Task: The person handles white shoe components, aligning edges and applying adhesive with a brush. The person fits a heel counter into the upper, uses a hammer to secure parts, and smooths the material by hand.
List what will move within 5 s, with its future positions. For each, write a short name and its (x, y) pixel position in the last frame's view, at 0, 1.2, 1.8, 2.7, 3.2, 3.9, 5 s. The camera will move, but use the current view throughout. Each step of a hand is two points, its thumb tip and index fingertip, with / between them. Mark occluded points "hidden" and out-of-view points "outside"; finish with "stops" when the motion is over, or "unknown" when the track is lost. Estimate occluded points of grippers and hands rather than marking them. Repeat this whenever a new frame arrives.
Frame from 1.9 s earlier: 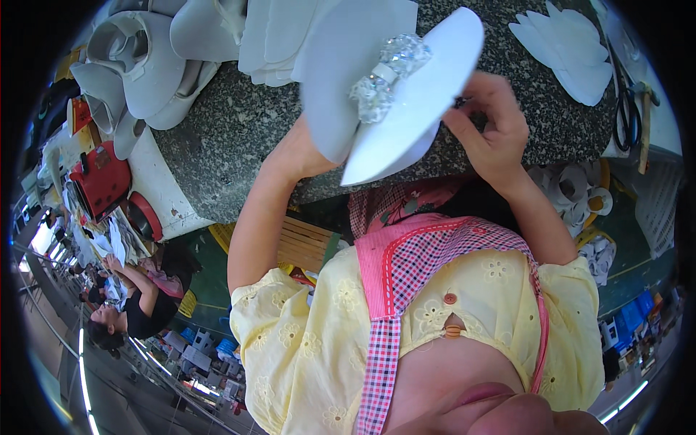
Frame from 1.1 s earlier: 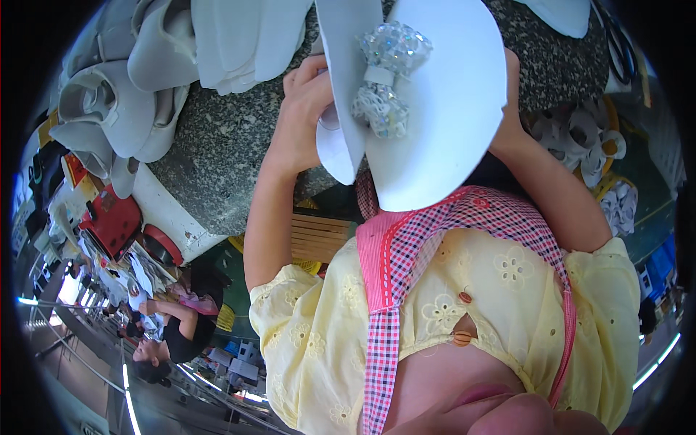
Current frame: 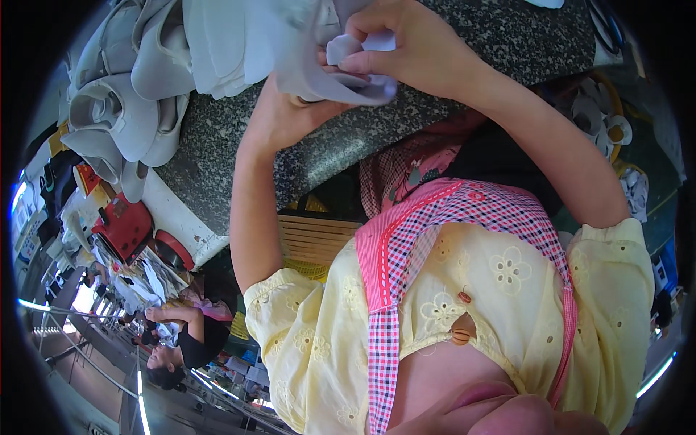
white shoe upper with rhinestone bow: (326, 54) (376, 26) (315, 71) (344, 57) (345, 65) (340, 72) (322, 3)
left hand: (343, 106)/(357, 80) (348, 107)/(358, 79) (355, 134)/(348, 119) (384, 119)/(370, 84) (379, 126)/(365, 109) (376, 137)/(367, 107) (383, 44)/(298, 1)
right hand: (357, 51)/(366, 36) (416, 75)/(383, 57) (405, 84)/(392, 68) (388, 55)/(380, 44) (405, 77)/(384, 76) (430, 78)/(398, 81) (402, 19)/outside

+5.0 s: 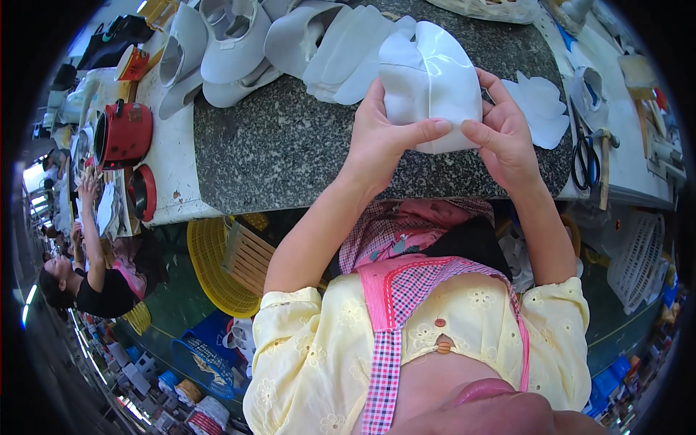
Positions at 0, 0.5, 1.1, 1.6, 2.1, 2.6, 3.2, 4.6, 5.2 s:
white shoe upper with rhinestone bow: (431, 87) (459, 70) (452, 73) (438, 100) (448, 111) (448, 89) (484, 84) (464, 81) (470, 75)
wooden-handled hammer: (605, 165) (605, 165) (604, 160) (519, 145) (499, 157) (569, 138) (603, 165) stops
left hand: (451, 127)/(413, 75) (460, 100)/(447, 61) (429, 117)/(429, 110) (405, 136)/(415, 127) (400, 139)/(412, 135) (421, 122)/(423, 114) (467, 62)/(475, 68) (486, 114)/(470, 76) (499, 109)/(476, 70)
right hand: (466, 120)/(462, 72) (493, 112)/(488, 56) (601, 161)/(603, 162) (511, 174)/(511, 160) (486, 172)/(494, 158) (561, 158)/(567, 151) (523, 100)/(500, 84) (494, 113)/(482, 83) (486, 118)/(480, 84)

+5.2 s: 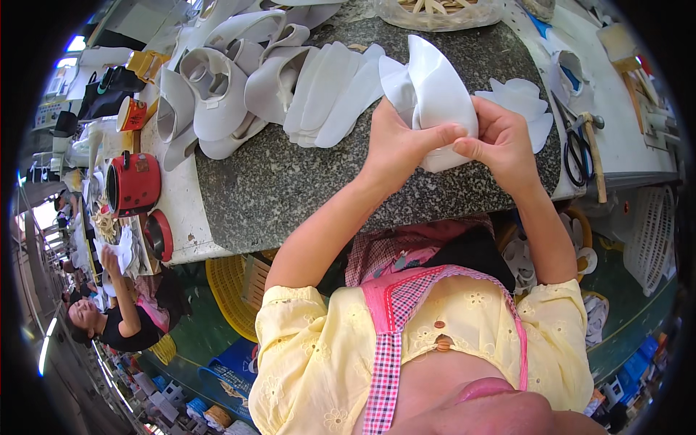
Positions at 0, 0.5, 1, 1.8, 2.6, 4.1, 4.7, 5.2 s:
white shoe upper with rhinestone bow: (433, 100) (430, 115) (425, 80) (396, 143) (400, 150) (408, 156) (411, 155) (417, 144)
left hand: (464, 131)/(440, 92) (424, 113)/(414, 92) (421, 122)/(413, 82) (377, 180)/(384, 169) (385, 171)/(391, 152) (382, 192)/(395, 175) (384, 194)/(401, 173) (393, 184)/(412, 167)
right hand: (453, 141)/(445, 106) (479, 117)/(458, 97) (462, 138)/(451, 93) outside (429, 170)/(418, 165) (428, 160)/(418, 151) (422, 156)/(423, 152) (431, 154)/(423, 146)

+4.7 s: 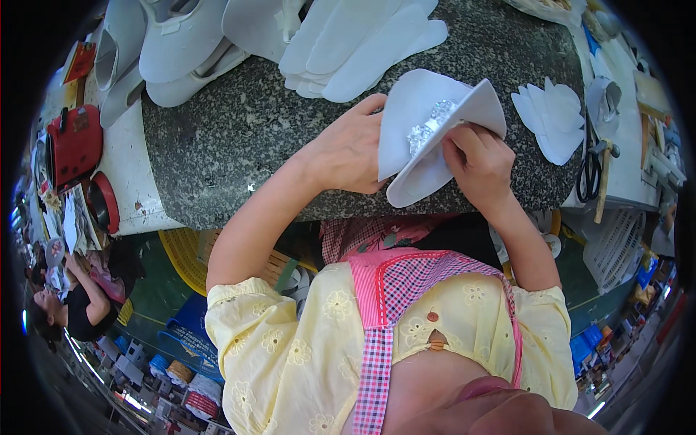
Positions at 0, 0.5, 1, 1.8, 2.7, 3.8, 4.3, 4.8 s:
white shoe upper with rhinestone bow: (437, 130) (448, 120) (468, 100) (463, 111) (474, 94) (518, 152) (528, 128) (466, 112)
left hand: (393, 169)/(421, 150) (408, 161)/(436, 146) (418, 148)/(439, 133) (415, 158)/(436, 137) (415, 125)/(438, 100) (499, 155)/(485, 146) (483, 151)/(476, 130) (437, 154)/(436, 144)
right hand: (450, 135)/(454, 132) (459, 135)/(456, 125) (462, 128)/(469, 111) (461, 144)/(466, 127) (446, 171)/(452, 141) (545, 140)/(537, 117) (513, 144)/(526, 115) (494, 144)/(487, 114)

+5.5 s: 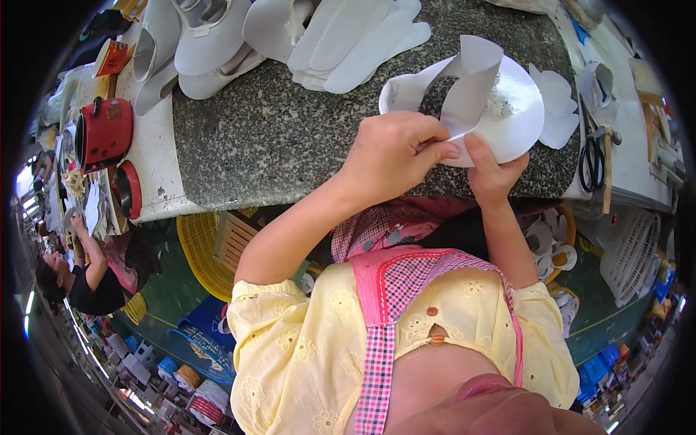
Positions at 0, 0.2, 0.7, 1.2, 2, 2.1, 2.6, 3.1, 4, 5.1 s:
white shoe upper with rhinestone bow: (473, 103) (453, 99) (457, 106) (473, 119) (474, 131) (470, 136) (469, 124) (463, 129) (479, 124) (465, 131)
left hand: (449, 151)/(443, 132) (444, 143)/(444, 122) (432, 142)/(434, 134) (451, 150)/(452, 136) (431, 155)/(452, 145) (450, 158)/(461, 138) (455, 154)/(454, 143) (477, 117)/(467, 116) (472, 148)/(469, 128) (484, 98)/(478, 113)
right hand: (470, 139)/(483, 109) (493, 120)/(485, 95) (504, 131)/(494, 98) (503, 156)/(495, 103) (492, 143)/(485, 107) (487, 143)/(483, 110) (497, 131)/(488, 107) (501, 121)/(493, 95) (517, 129)/(514, 105) (501, 136)/(491, 97)

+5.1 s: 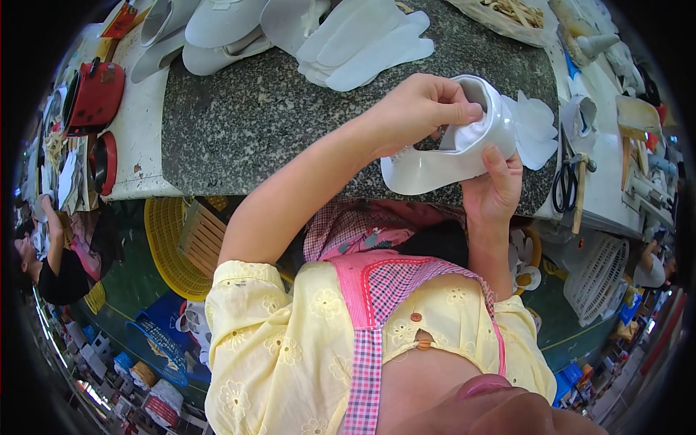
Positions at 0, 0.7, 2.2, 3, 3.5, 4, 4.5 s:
white shoe upper with rhinestone bow: (457, 141) (480, 137) (454, 157) (470, 154) (493, 116) (419, 111) (445, 119)
left hand: (479, 113)/(471, 126) (466, 154)/(469, 122) (450, 171)/(454, 160) (465, 177)/(453, 150) (454, 144)/(446, 108) (399, 143)/(410, 117) (415, 149)/(429, 122)
right hand: (490, 148)/(484, 114) (492, 163)/(495, 131) (466, 185)/(475, 178) (486, 166)/(483, 156) (524, 116)/(500, 90) (447, 151)/(434, 120) (456, 137)/(454, 124)

